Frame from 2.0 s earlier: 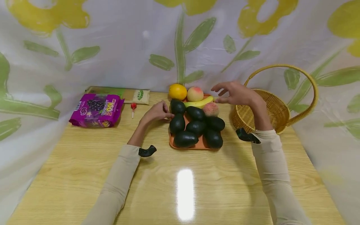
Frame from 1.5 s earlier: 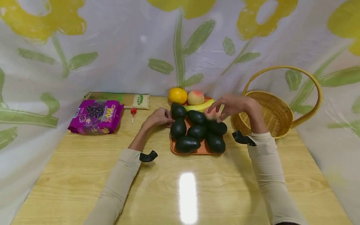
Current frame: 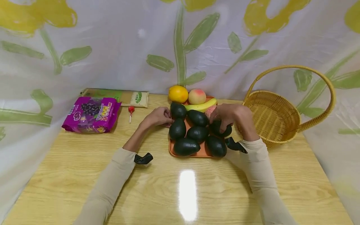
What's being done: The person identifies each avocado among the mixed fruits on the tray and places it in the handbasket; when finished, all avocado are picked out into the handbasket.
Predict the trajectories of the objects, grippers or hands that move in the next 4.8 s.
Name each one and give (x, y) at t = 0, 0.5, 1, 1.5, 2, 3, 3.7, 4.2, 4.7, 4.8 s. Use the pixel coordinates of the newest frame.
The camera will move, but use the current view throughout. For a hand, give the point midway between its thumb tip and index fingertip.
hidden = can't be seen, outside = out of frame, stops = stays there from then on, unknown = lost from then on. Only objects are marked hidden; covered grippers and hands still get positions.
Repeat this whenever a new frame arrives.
dark green avocado: (221, 128) (228, 117) (255, 97) (270, 94) (268, 98) (261, 105) stops
right hand: (211, 128) (220, 116) (247, 97) (261, 89) (261, 91) (257, 101) (241, 108) (221, 126) (208, 140) (208, 140)

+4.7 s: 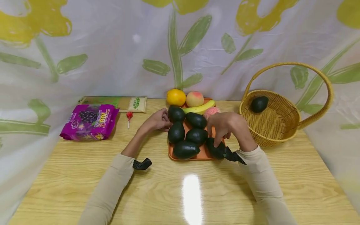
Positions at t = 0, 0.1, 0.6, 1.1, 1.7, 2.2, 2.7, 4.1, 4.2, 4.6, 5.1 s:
dark green avocado: (216, 148) (216, 148) (217, 148) (222, 137) (238, 112) (263, 95) (281, 93) (274, 106) stops
right hand: (207, 142) (208, 142) (207, 146) (212, 135) (228, 112) (255, 94) (274, 88) (265, 106) (266, 106) (265, 105) (263, 97)

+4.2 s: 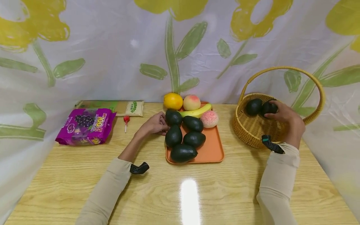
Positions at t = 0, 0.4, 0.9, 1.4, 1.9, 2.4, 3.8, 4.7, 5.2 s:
right hand: (262, 109) (260, 108) (258, 101) (228, 108) (193, 132) (179, 152) (176, 158) (178, 158) (180, 154)

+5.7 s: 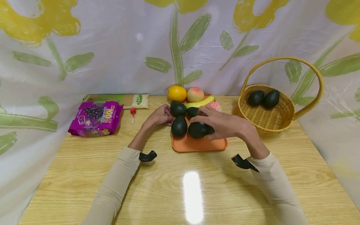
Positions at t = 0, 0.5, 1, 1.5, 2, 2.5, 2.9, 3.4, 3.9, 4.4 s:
dark green avocado: (201, 129) (214, 113) (246, 96) (273, 94) (279, 110) (276, 114) (274, 115) stops
right hand: (193, 131) (205, 116) (236, 99) (266, 94) (272, 107) (269, 110) (269, 109) (268, 104) (266, 94) (263, 89)

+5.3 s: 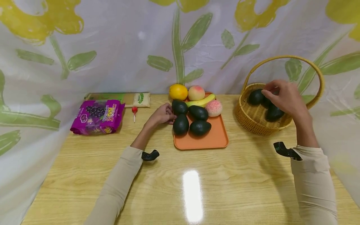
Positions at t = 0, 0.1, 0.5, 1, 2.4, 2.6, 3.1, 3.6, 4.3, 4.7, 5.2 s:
dark green avocado: (200, 128) (200, 128) (200, 128) (200, 128) (200, 128) (200, 128) (200, 131) (200, 132) (201, 132) (201, 134) (206, 133)
right hand: (257, 91) (254, 91) (240, 94) (222, 101) (195, 127) (194, 128) (193, 131) (194, 134) (193, 135) (190, 139) (196, 139)

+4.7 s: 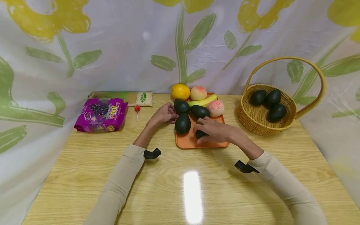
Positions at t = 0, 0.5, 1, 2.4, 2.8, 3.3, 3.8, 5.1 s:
dark green avocado: (202, 133) (207, 133) (207, 133) (247, 97) (257, 94) (249, 101) stops
right hand: (192, 139) (198, 138) (199, 140) (235, 100) (244, 95) (239, 102) (243, 102) (211, 107)

